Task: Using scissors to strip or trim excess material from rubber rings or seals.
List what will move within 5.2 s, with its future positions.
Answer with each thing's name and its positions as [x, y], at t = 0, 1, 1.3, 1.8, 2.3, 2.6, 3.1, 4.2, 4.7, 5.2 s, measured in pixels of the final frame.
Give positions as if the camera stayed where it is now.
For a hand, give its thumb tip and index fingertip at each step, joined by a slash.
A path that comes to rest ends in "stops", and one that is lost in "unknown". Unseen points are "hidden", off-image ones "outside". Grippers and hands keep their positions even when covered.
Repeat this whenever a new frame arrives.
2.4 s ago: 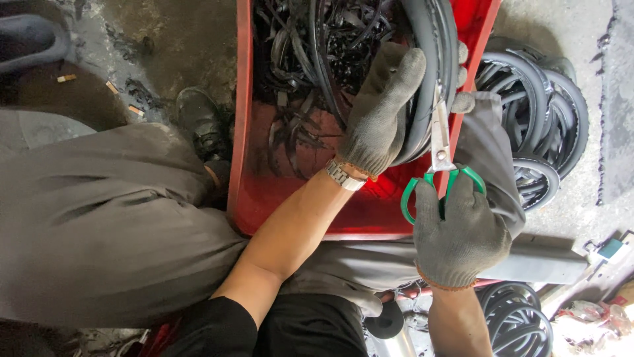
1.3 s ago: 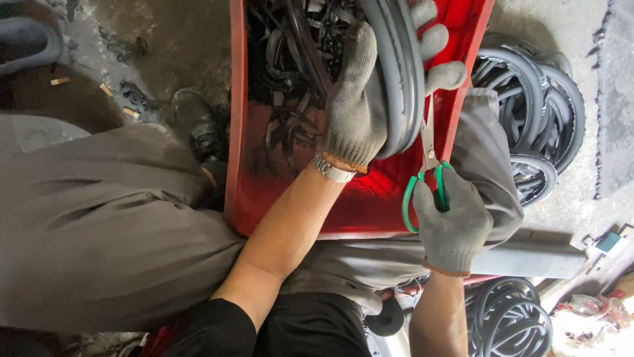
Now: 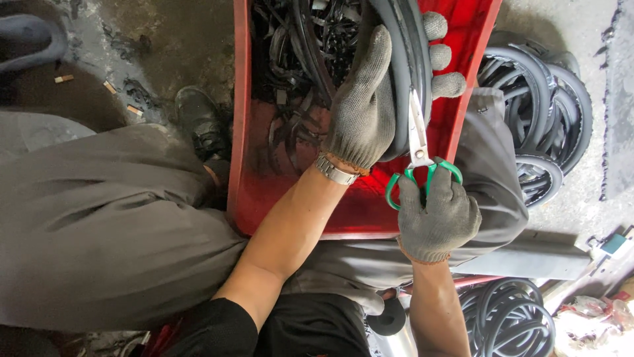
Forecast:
bunch of black rubber rings: [408, 60] [414, 58] [416, 58] [412, 56] [414, 56] [416, 56] [414, 56] [423, 59] [425, 58] [412, 58]
green-handled scissors: [420, 159] [422, 161] [423, 161] [429, 164] [428, 168] [429, 166] [428, 160] [435, 162] [433, 156] [452, 161]
left hand: [376, 40]/[395, 13] [379, 46]/[413, 32] [377, 41]/[407, 29] [379, 44]/[408, 28] [379, 44]/[410, 25] [382, 45]/[410, 31] [381, 43]/[408, 28] [391, 58]/[412, 44] [392, 58]/[410, 44] [372, 48]/[421, 43]
right hand: [402, 177]/[434, 166] [403, 180]/[437, 159] [403, 177]/[435, 162] [415, 184]/[437, 173] [414, 186]/[441, 176] [413, 182]/[441, 174] [410, 177]/[440, 170] [420, 185]/[446, 177] [414, 175]/[444, 166] [451, 181]/[458, 165]

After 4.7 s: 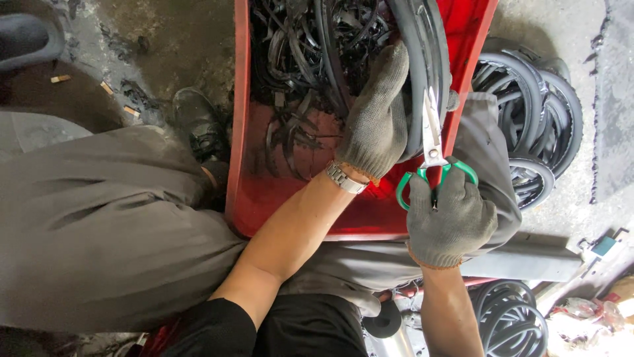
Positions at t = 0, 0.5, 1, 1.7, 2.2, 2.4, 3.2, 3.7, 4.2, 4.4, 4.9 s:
bunch of black rubber rings: [426, 60] [414, 59] [412, 59] [414, 61] [415, 63] [436, 63] [419, 65] stops
green-handled scissors: [433, 157] [452, 161] [426, 183] [423, 181] [425, 178] [424, 170] [430, 187] [431, 184] stops
left hand: [394, 59]/[411, 45] [375, 49]/[423, 45] [374, 46]/[420, 41] [378, 49]/[403, 34] [379, 51]/[405, 33] [402, 65]/[430, 55] [386, 57]/[410, 41] [389, 62]/[407, 52] [390, 64]/[406, 42] [389, 63]/[403, 45] [389, 62]/[409, 48]
right hand: [414, 175]/[444, 167] [451, 181]/[458, 166] [413, 202]/[433, 188] [408, 194]/[433, 194] [410, 191]/[437, 191] [411, 187]/[440, 180] [415, 205]/[442, 196] [414, 197]/[443, 194] [414, 194]/[442, 192] [413, 195]/[443, 185] [413, 198]/[439, 186]

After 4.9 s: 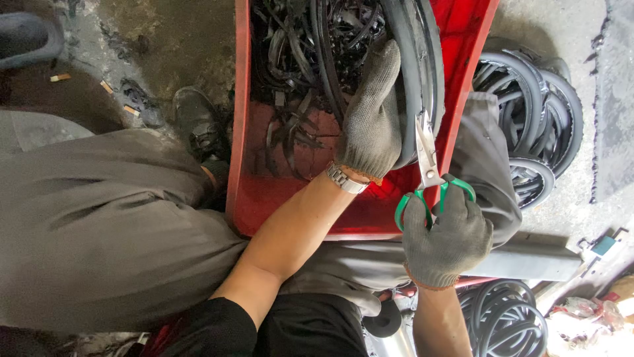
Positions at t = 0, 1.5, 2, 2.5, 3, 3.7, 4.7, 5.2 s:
bunch of black rubber rings: [420, 61] [437, 55] [409, 61] [389, 61] [390, 65] [396, 66] [406, 64] [403, 65]
green-handled scissors: [430, 177] [448, 156] [443, 150] [426, 183] [417, 183] [419, 177] [420, 170] [424, 160]
left hand: [385, 57]/[406, 43] [407, 68]/[421, 59] [377, 50]/[399, 43] [349, 43]/[397, 41] [348, 47]/[402, 47] [360, 49]/[394, 38] [371, 55]/[389, 40] [369, 56]/[387, 44]
right hand: [412, 195]/[437, 182] [434, 175]/[459, 170] [446, 168]/[424, 166] [421, 203]/[439, 188] [403, 198]/[428, 188] [404, 192]/[434, 180] [402, 189]/[431, 173] [414, 184]/[437, 170]

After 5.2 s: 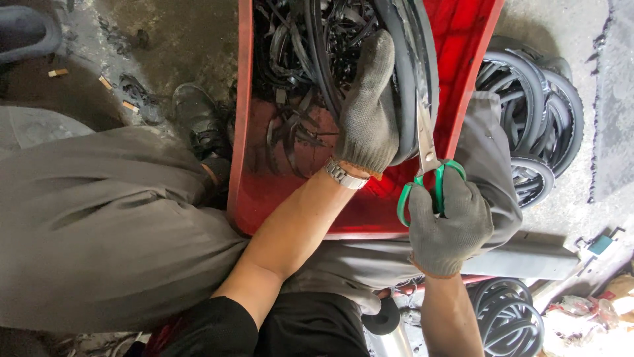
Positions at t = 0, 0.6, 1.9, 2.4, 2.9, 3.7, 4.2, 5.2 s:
bunch of black rubber rings: [414, 61] [405, 63] [413, 59] [414, 59] [418, 59] [421, 62] [410, 61] [400, 66]
green-handled scissors: [429, 161] [454, 178] [427, 167] [428, 162] [433, 153] [552, 120] [450, 150] [417, 169]
left hand: [380, 50]/[398, 38] [372, 51]/[394, 34] [381, 57]/[386, 40] [383, 54]/[385, 44] [395, 61]/[401, 53] [393, 57]/[414, 47] [374, 51]/[405, 50] [364, 50]/[403, 47]
right hand: [418, 185]/[442, 171] [449, 200]/[456, 192] [411, 187]/[445, 173] [409, 183]/[443, 175] [415, 179]/[452, 169] [523, 142]/[519, 126] [441, 172]/[461, 172] [400, 186]/[432, 172]

